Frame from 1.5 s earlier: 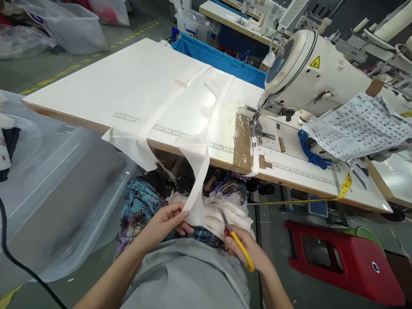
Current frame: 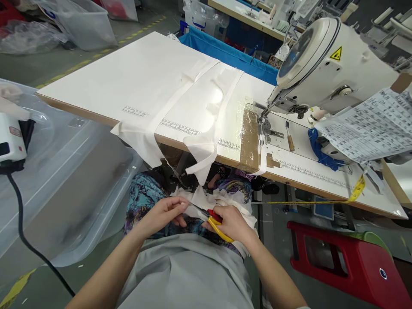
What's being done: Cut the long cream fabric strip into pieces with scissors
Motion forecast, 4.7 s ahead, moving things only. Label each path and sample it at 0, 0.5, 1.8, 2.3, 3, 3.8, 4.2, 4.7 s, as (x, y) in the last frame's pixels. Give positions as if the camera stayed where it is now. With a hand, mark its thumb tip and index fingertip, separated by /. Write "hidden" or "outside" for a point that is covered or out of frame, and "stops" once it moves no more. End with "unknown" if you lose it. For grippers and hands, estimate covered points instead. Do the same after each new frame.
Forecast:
yellow and red handled scissors: (213, 221) (226, 226) (216, 223) (214, 223) (217, 219) (309, 254) (230, 232) (215, 225)
long cream fabric strip: (207, 153) (204, 150) (175, 146) (176, 146) (176, 144) (190, 153) (204, 154) (205, 155)
left hand: (190, 203)/(189, 207) (188, 171)/(188, 175) (195, 207)/(192, 217) (193, 207)/(190, 217) (207, 199)/(205, 204) (178, 166)/(178, 171) (195, 210)/(193, 217) (191, 211)/(189, 221)
right hand: (201, 227)/(221, 224) (214, 229)/(227, 231) (203, 233)/(221, 228) (202, 231)/(221, 226) (206, 218)/(215, 218) (289, 246)/(297, 256) (222, 241)/(231, 240) (202, 234)/(221, 225)

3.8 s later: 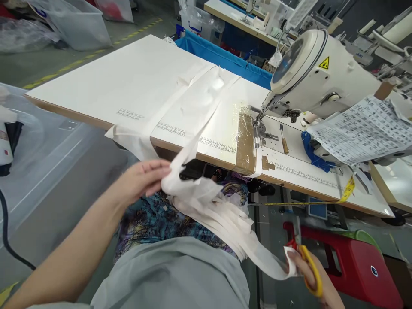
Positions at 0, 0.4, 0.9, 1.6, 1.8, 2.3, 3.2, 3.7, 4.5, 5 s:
yellow and red handled scissors: (304, 255) (227, 235) (211, 228) (209, 224) (213, 228) (226, 234) (215, 226) (212, 227) (209, 226) (227, 221)
long cream fabric strip: (187, 156) (201, 157) (202, 158) (204, 156) (205, 150) (190, 150) (178, 154) (178, 154) (179, 155) (190, 122)
left hand: (174, 169)/(174, 174) (192, 214)/(190, 220) (187, 214)/(185, 224) (188, 213)/(185, 224) (181, 194)/(182, 186) (171, 181)/(171, 183) (193, 212)/(190, 220) (190, 208)/(187, 219) (190, 211)/(185, 222) (198, 154)/(194, 148)
right hand: (285, 248)/(292, 257) (219, 244)/(228, 243) (199, 238)/(218, 229) (197, 232)/(216, 225) (203, 232)/(221, 228) (213, 234)/(225, 236) (204, 237)/(217, 233) (199, 235)/(216, 230) (196, 232)/(215, 227) (216, 218)/(222, 220)

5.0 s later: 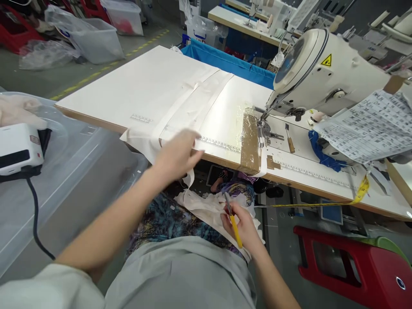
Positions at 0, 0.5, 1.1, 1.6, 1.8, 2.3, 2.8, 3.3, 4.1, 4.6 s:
yellow and red handled scissors: (233, 221) (347, 272) (226, 231) (214, 223) (213, 224) (211, 221) (222, 231) (226, 223) (216, 227) (215, 227)
long cream fabric strip: (196, 124) (186, 156) (208, 155) (207, 154) (208, 153) (209, 152) (210, 149) (181, 154) (185, 152) (186, 151)
left hand: (203, 155)/(200, 149) (184, 139)/(183, 142) (190, 211)/(190, 217) (190, 210)/(188, 219) (189, 211)/(188, 220) (191, 209)/(188, 218) (196, 172)/(196, 172) (178, 209)/(182, 206) (193, 212)/(192, 222) (193, 211)/(188, 222)
right hand: (222, 217)/(228, 219) (318, 258)/(320, 273) (215, 240)/(228, 238) (202, 232)/(219, 225) (201, 231)/(219, 226) (199, 226)/(217, 224) (211, 234)/(226, 235) (213, 228)/(224, 228) (205, 236)/(220, 231) (203, 235)/(221, 227)

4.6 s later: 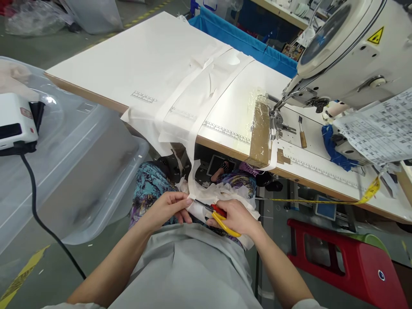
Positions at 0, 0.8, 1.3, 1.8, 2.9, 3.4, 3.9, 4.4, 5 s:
yellow and red handled scissors: (218, 216) (218, 211) (283, 223) (313, 264) (217, 219) (214, 217) (221, 217) (235, 220) (223, 217)
long cream fabric strip: (192, 137) (193, 134) (189, 140) (198, 154) (212, 144) (212, 145) (218, 135) (201, 132) (177, 133)
left hand: (197, 200)/(192, 211) (212, 194)/(207, 199) (209, 111)/(206, 108) (188, 183)/(185, 185) (195, 201)/(192, 211) (193, 202)/(190, 213) (196, 191)/(201, 189) (185, 172)/(187, 177) (205, 198)/(202, 203)
right hand: (205, 223)/(224, 217) (209, 209)/(217, 209) (265, 218)/(265, 221) (294, 253)/(298, 257) (203, 227)/(220, 222) (200, 224)/(219, 219) (208, 221)/(224, 220) (220, 224)/(229, 225) (210, 222)/(224, 222)

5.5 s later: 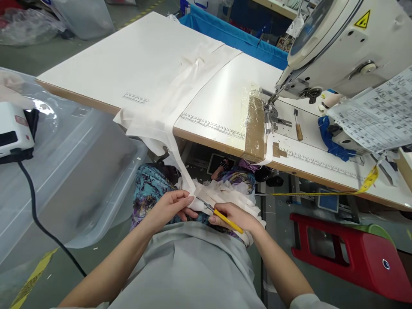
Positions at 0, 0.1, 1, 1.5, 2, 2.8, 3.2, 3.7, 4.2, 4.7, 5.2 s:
yellow and red handled scissors: (219, 215) (219, 215) (217, 213) (238, 214) (336, 254) (216, 217) (212, 215) (210, 212) (225, 217) (228, 215) (223, 212)
long cream fabric strip: (169, 133) (169, 133) (169, 131) (176, 127) (186, 138) (200, 142) (199, 142) (200, 141) (204, 135) (183, 133) (188, 136)
left hand: (199, 197)/(194, 205) (199, 197)/(194, 205) (199, 197)/(194, 208) (195, 123)/(191, 114) (193, 109)/(193, 118) (189, 200)/(187, 210) (190, 199)/(186, 210) (190, 201)/(186, 211) (204, 179)/(213, 178) (187, 189)/(183, 196) (199, 194)/(196, 202)
right hand: (206, 222)/(223, 219) (206, 222)/(223, 219) (205, 218)/(223, 215) (227, 209)/(232, 212) (314, 242)/(316, 255) (204, 225)/(221, 220) (199, 222)/(216, 216) (197, 220)/(214, 214) (211, 220)/(224, 220) (216, 219)/(226, 223) (210, 218)/(225, 217)

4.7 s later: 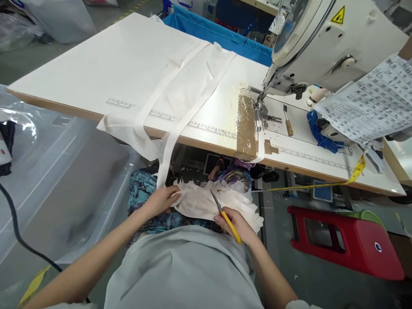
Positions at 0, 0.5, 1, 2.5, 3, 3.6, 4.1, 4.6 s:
yellow and red handled scissors: (225, 216) (219, 214) (212, 215) (275, 233) (312, 252) (221, 212) (220, 213) (215, 215)
long cream fabric strip: (174, 136) (178, 139) (176, 140) (180, 135) (187, 161) (181, 160) (190, 198) (191, 197)
left hand: (182, 193)/(179, 200) (193, 198)/(191, 206) (190, 200)/(186, 210) unknown
right hand: (213, 221)/(224, 224) (206, 221)/(221, 218) (199, 224)/(217, 218) (257, 225)/(257, 228) (294, 243)/(303, 254) (209, 216)/(218, 216) (208, 217)/(215, 216) (205, 217)/(212, 217)

